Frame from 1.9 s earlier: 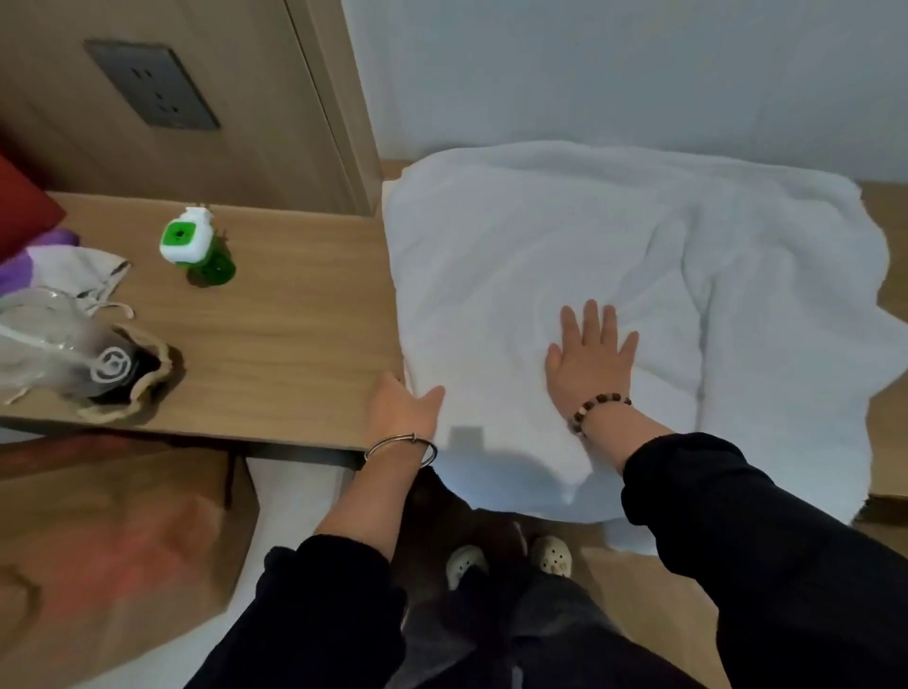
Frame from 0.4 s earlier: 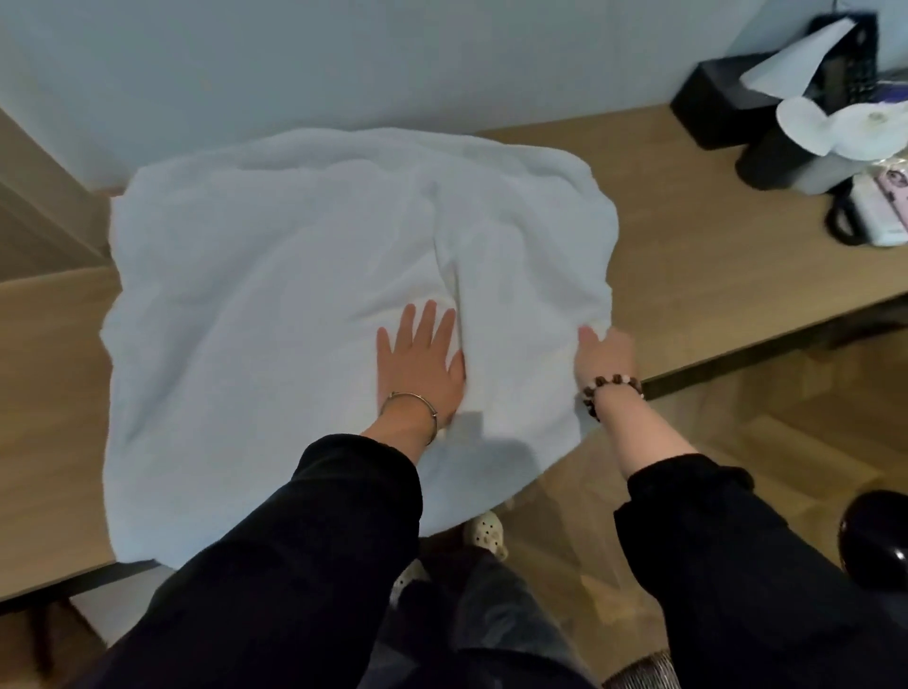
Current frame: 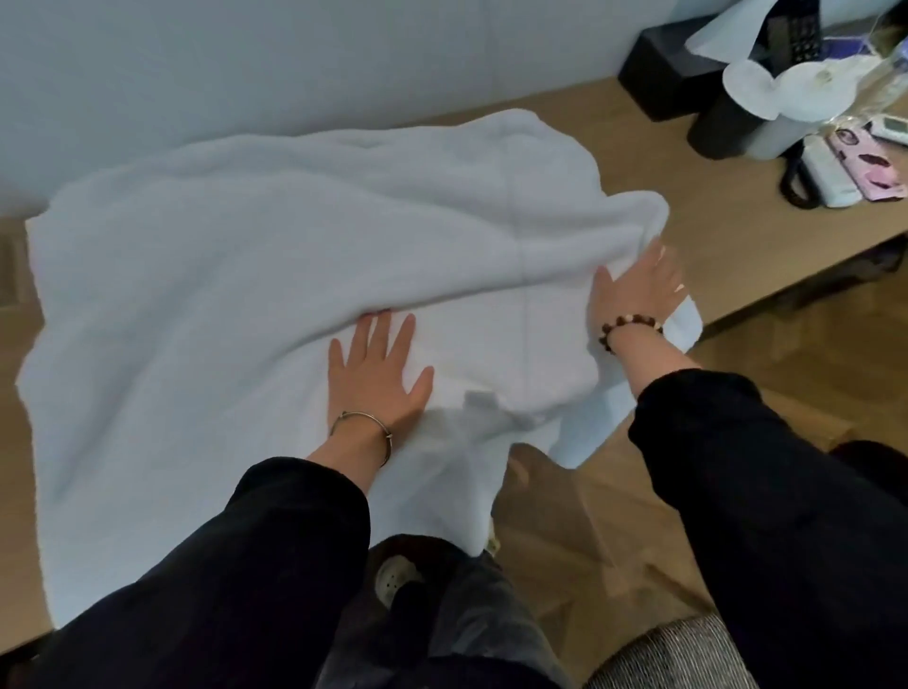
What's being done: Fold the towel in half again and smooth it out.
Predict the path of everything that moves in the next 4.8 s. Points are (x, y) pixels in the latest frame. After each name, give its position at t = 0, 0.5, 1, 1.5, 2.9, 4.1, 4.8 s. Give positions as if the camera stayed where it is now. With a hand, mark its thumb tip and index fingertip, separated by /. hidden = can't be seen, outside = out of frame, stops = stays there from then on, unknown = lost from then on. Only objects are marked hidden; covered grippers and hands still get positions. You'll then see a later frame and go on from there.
white towel: (348, 341) (349, 334) (339, 311) (372, 314) (380, 282) (367, 300) (362, 292)
left hand: (423, 366)/(405, 311) (449, 369)/(438, 318) (468, 212)/(448, 174) (484, 208)/(466, 169) (479, 184)/(472, 141) stops
right hand: (607, 263)/(658, 241) (555, 294)/(555, 269) (568, 161)/(591, 178) (565, 133)/(570, 114) (574, 58)/(580, 49) (563, 85)/(567, 99) (528, 127)/(538, 100)

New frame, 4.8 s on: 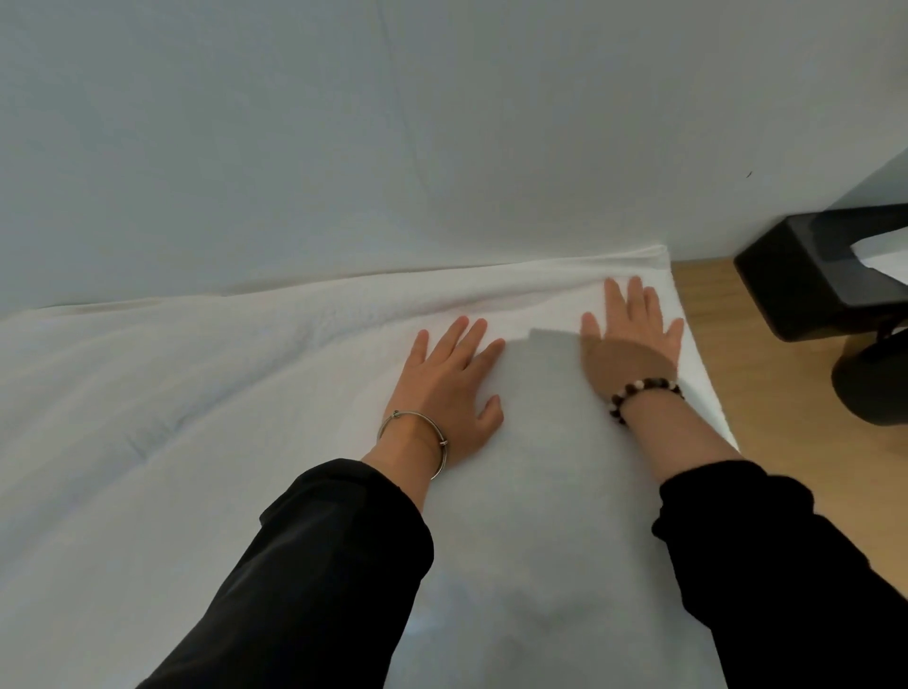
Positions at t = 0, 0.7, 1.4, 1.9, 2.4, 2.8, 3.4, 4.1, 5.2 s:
white towel: (312, 490) (321, 488) (330, 528) (351, 516) (395, 504) (419, 553) (282, 600) (336, 636) outside
left hand: (494, 391)/(498, 329) (494, 390)/(497, 329) (549, 471)/(564, 414) (660, 653)/(671, 571) (670, 678)/(684, 589) (662, 676)/(680, 591) (390, 629)/(404, 546) outside outside
right hand: (592, 316)/(615, 280) (650, 270)/(667, 278) (610, 473)/(645, 425) (765, 605)/(781, 552) outside outside (461, 624)/(489, 549) (206, 629)/(228, 543) outside

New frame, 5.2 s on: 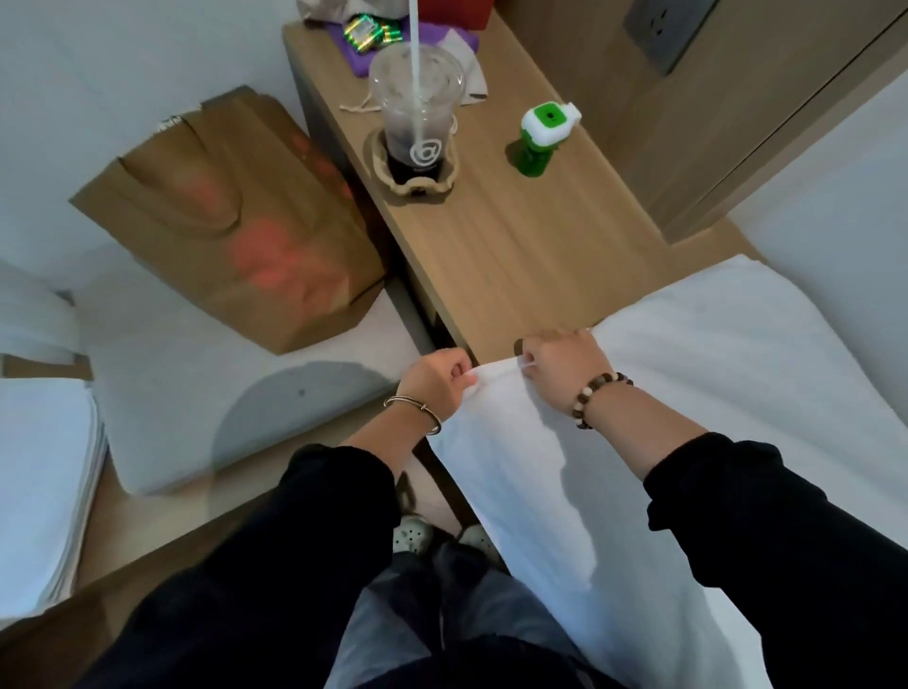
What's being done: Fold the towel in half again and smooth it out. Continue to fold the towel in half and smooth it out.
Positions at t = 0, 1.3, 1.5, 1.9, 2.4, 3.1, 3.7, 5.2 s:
white towel: (709, 483) (761, 527) (761, 530) (756, 524) (723, 504) (737, 505) (725, 500) (763, 508)
left hand: (472, 374)/(464, 380) (529, 458)/(526, 450) (500, 426)/(501, 422) (486, 443)/(483, 438) (460, 382)/(459, 401) (523, 403)/(531, 426) (645, 328)/(625, 319) (638, 318)/(641, 306)
right hand: (526, 357)/(525, 361) (562, 406)/(583, 394) (592, 403)/(607, 396) (667, 370)/(661, 379) (640, 321)/(653, 326) (719, 364)/(734, 368) (755, 287)/(765, 287) (743, 317)/(740, 308)

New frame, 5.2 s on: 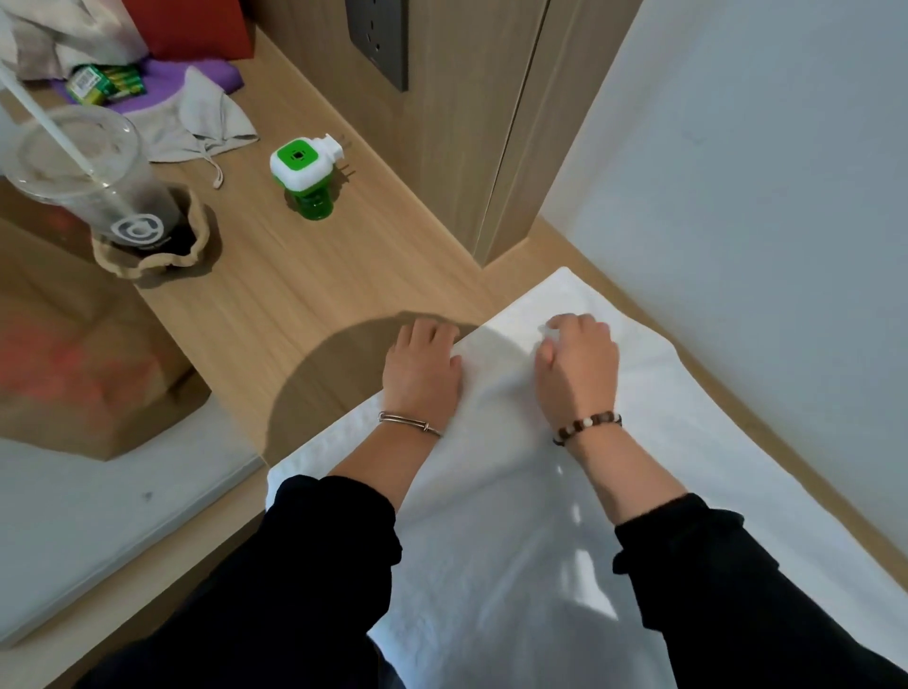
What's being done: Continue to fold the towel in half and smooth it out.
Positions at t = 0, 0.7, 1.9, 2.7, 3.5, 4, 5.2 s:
white towel: (596, 554) (670, 649) outside outside outside (634, 654) (642, 634)
left hand: (448, 359)/(449, 346) (444, 402)/(472, 364) (452, 422)/(487, 380) (466, 422)/(485, 371) (459, 457)/(488, 411) (459, 459)/(491, 414) (576, 492)/(568, 468)
right hand: (553, 337)/(555, 324) (537, 486)/(527, 482) (623, 532)/(623, 532) (642, 569)/(694, 556) (580, 593)/(611, 612) (610, 667)/(605, 674) (648, 563)/(686, 529)

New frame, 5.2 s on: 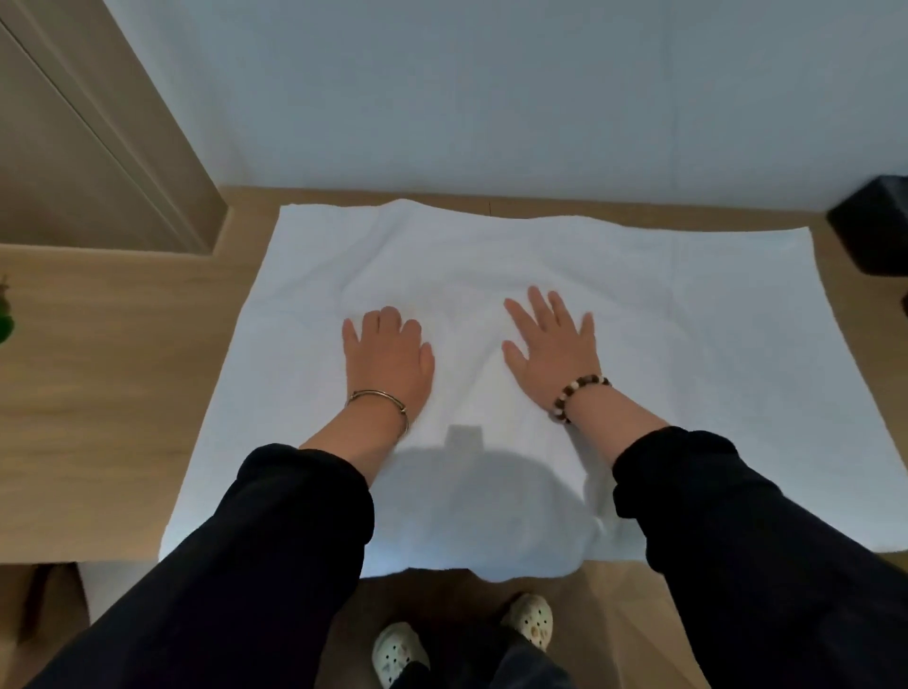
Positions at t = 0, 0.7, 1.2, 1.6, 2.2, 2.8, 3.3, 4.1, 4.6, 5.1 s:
white towel: (539, 384) (542, 350) (549, 352) (546, 348) (530, 341) (534, 350) (530, 365) (523, 357) (521, 355) (538, 357)
left hand: (420, 341)/(408, 336) (435, 229)/(425, 210) (460, 247)/(454, 240) (461, 222)/(461, 210) (464, 212)/(468, 206) (480, 242)/(485, 223) (510, 265)/(502, 228) (585, 275)/(585, 236) (595, 285)/(583, 257) (644, 298)/(644, 259)
right hand: (505, 341)/(508, 300) (519, 264)/(528, 227) (557, 250)/(556, 246) (545, 225)/(550, 218) (539, 214)/(554, 219) (548, 272)/(554, 264) (619, 238)/(625, 231) (609, 264)/(611, 232) (670, 279)/(670, 246) (689, 291)/(694, 256)

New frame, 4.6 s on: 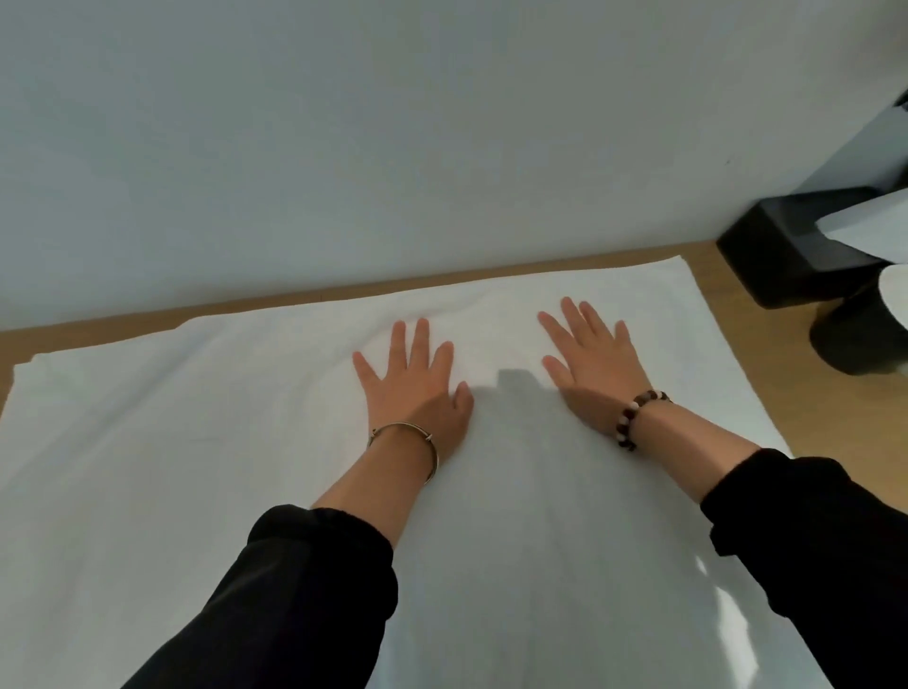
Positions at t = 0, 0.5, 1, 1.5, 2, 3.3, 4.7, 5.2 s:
white towel: (383, 483) (397, 491) (405, 513) (422, 476) (423, 484) (386, 459) (397, 571) (386, 575)
left hand: (458, 379)/(444, 340) (519, 386)/(513, 335) (398, 396)/(375, 344) (251, 344)/(269, 318) (234, 360)/(237, 330) outside (478, 558)/(487, 459) (489, 535)/(474, 450)
right hand: (548, 351)/(545, 308) (571, 366)/(572, 319) (599, 374)/(603, 326) (472, 306)/(456, 276) (491, 312)/(500, 295) outside (757, 420)/(777, 411) (760, 433)/(742, 447)

